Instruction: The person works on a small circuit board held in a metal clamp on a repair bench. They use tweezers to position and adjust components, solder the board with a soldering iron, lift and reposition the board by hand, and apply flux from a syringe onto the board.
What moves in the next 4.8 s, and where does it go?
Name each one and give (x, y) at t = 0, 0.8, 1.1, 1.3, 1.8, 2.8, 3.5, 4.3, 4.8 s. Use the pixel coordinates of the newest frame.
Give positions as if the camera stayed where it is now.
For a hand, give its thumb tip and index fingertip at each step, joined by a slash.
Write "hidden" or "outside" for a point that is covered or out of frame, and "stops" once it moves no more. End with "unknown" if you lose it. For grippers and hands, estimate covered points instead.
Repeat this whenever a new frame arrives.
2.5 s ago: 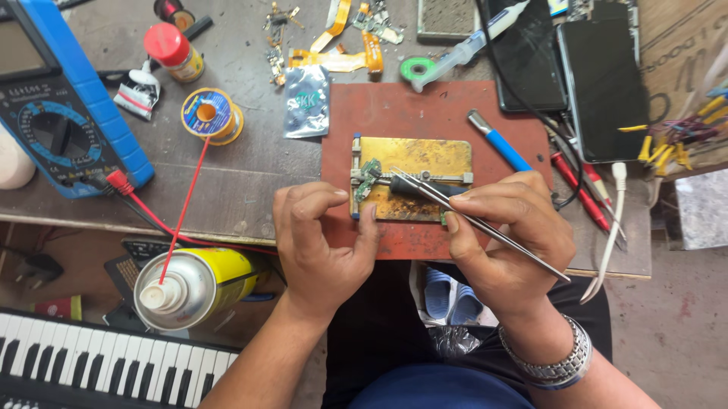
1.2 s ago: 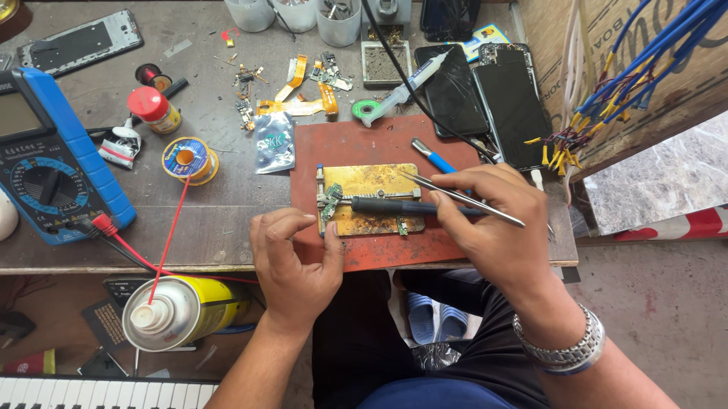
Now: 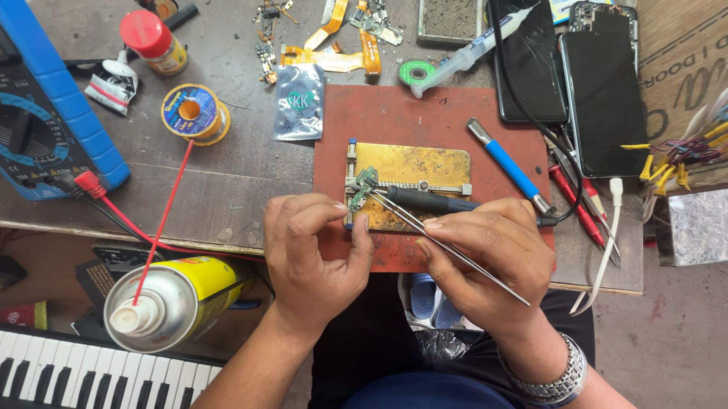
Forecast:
metal tweezers: (450, 249) (439, 232) (440, 230) (438, 232) (439, 232) (442, 236) (455, 267) (449, 267) (458, 276)
left hand: (362, 213)/(337, 209) (357, 200)/(334, 193) (357, 200)/(335, 192) (358, 201)/(334, 193) (358, 201)/(336, 195) (351, 204)/(330, 196) (332, 205)/(309, 198) (325, 203)/(303, 195) (322, 205)/(301, 198)
right hand: (422, 240)/(436, 226) (412, 222)/(423, 207) (411, 222)/(422, 207) (410, 223)/(421, 208) (412, 223)/(421, 208) (419, 229)/(431, 214) (431, 256)/(441, 245) (425, 257)/(435, 245) (433, 263)/(448, 252)

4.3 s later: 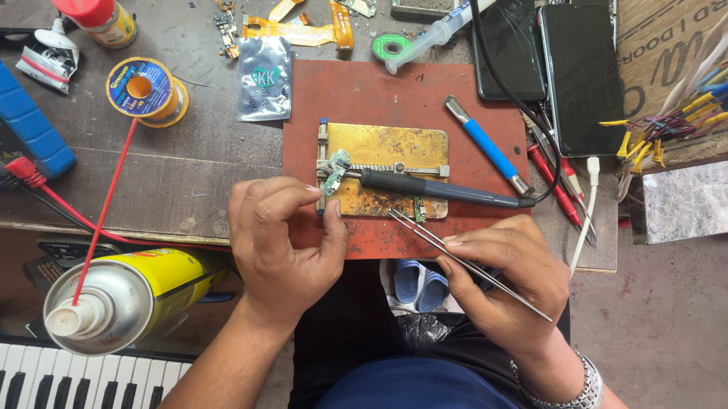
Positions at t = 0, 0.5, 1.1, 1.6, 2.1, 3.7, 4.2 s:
metal tweezers: (471, 266) (485, 277) (471, 264) (475, 278) (492, 298) hidden outside
left hand: (332, 199)/(311, 192) (330, 202)/(308, 195) (326, 199)/(304, 192) (321, 213)/(300, 212) (323, 241)/(303, 244) (326, 255)/(306, 259) (327, 255)/(307, 260)
right hand: (443, 255)/(456, 243) (455, 263)/(474, 251) (442, 249)/(452, 238) (447, 259)/(458, 252) (466, 281)/(486, 277) unknown

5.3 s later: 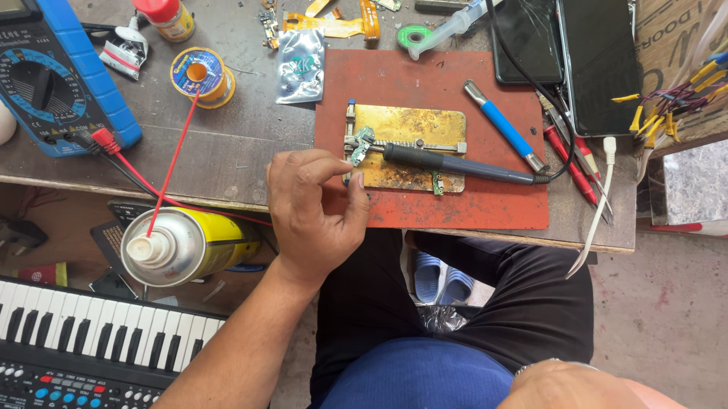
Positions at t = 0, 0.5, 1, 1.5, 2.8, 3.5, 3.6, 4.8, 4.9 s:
metal tweezers: hidden (420, 394) (557, 330) (595, 283) (538, 189) (557, 199) (562, 200) (518, 176) (516, 173)
small green circuit board: (362, 145) (362, 145) (364, 142) (366, 146) (355, 139) (332, 155) (325, 171) (313, 173) (313, 173)
left hand: (358, 173)/(342, 167) (358, 171)/(342, 163) (361, 160)/(354, 154) (366, 160)/(357, 164) (345, 145)/(335, 142) (358, 176)/(351, 169) (357, 188)/(352, 179) (394, 204)/(401, 193) (394, 203)/(399, 191)
right hand: outside outside (492, 330)/(496, 289) (529, 282)/(532, 251) (504, 188)/(504, 180) (521, 203)/(525, 185) (526, 204)/(530, 185) (501, 167)/(506, 153) (503, 165)/(499, 143)

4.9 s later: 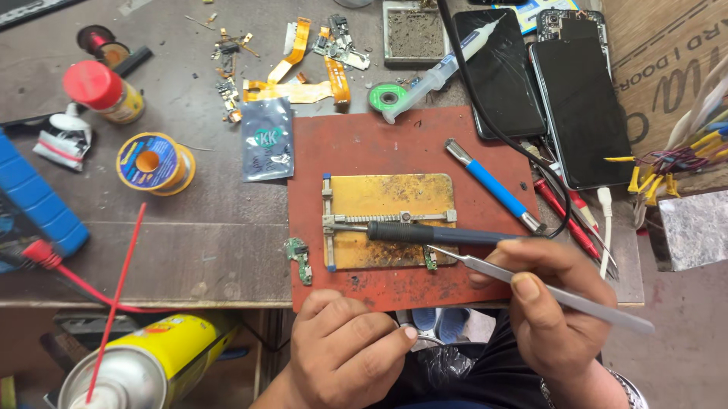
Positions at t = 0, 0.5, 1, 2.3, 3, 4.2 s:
metal tweezers: (541, 287) (523, 287) (541, 303) (470, 336) (461, 318) (475, 363)
small green circuit board: (431, 259) (431, 259) (431, 259) (431, 259) (434, 259) (443, 271)
left hand: (400, 329)/(408, 330) (387, 321)/(389, 318) (404, 328)/(410, 326) (381, 360)/(389, 361) (378, 352)/(383, 350) (382, 393)/(393, 395)
right hand: (524, 278)/(514, 248) (515, 283)/(487, 249) (495, 285)/(498, 268) (416, 308)/(440, 297) (409, 292)/(431, 283) (422, 322)/(444, 326)

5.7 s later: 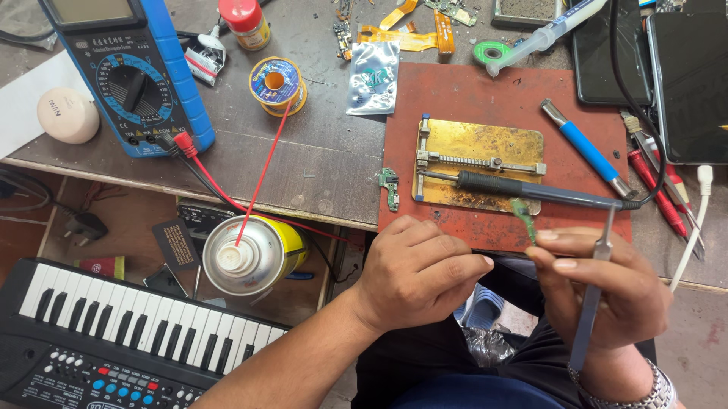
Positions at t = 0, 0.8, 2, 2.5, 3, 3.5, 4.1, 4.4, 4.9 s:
metal tweezers: (593, 291) (571, 305) (556, 330) (547, 327) (530, 309) (536, 318) (553, 309) (547, 305) (587, 296)
small green circuit board: (526, 220) (509, 233) (494, 250) (496, 246) (489, 253) (479, 249) (478, 258) (486, 263) (507, 258)
left hand: (480, 267)/(486, 262) (472, 268)/(497, 264) (493, 293)/(488, 270) (479, 277)/(479, 266) (468, 264)/(484, 257) (471, 268)/(469, 269) (465, 266)/(462, 269) (467, 275)/(484, 274) (483, 277)/(485, 258)
right hand: (532, 249)/(574, 254) (508, 267)/(546, 272) (495, 285)/(529, 289) (491, 285)/(517, 292) (486, 269)/(503, 275) (490, 276)/(508, 280) (491, 277)/(532, 275) (488, 278)/(529, 273) (532, 258)/(566, 258)

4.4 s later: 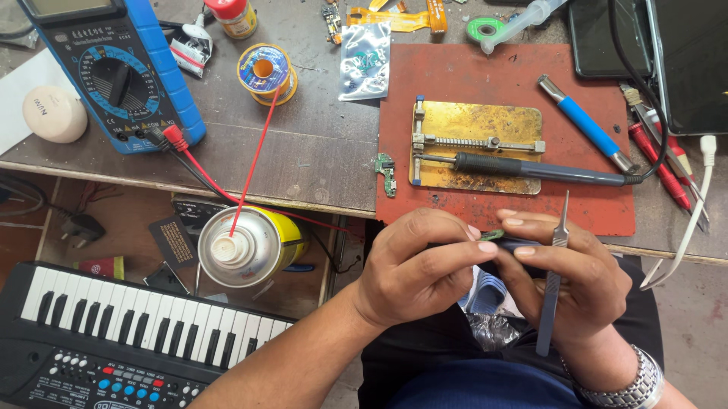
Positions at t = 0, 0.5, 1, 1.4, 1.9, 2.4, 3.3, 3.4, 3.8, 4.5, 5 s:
metal tweezers: (554, 275) (595, 264) (598, 252) (592, 250) (597, 249) (603, 246) (611, 243) (612, 243) (611, 243) (608, 243) (619, 244)
small green circuit board: (490, 235) (512, 229) (515, 228) (512, 225) stops
left hand: (471, 248)/(489, 244) (488, 249)/(489, 228) (486, 255)/(493, 243) (486, 254)/(498, 243) (481, 250)/(490, 237) stops
right hand: (492, 252)/(534, 243) (536, 230)/(571, 227) (541, 214)/(569, 214) (538, 214)/(566, 212) (541, 226)/(564, 212) (543, 223)/(564, 212) (546, 228)/(569, 214) (547, 230)/(570, 215) (546, 234)/(569, 218) (544, 227)/(566, 213) (561, 223)/(581, 209)

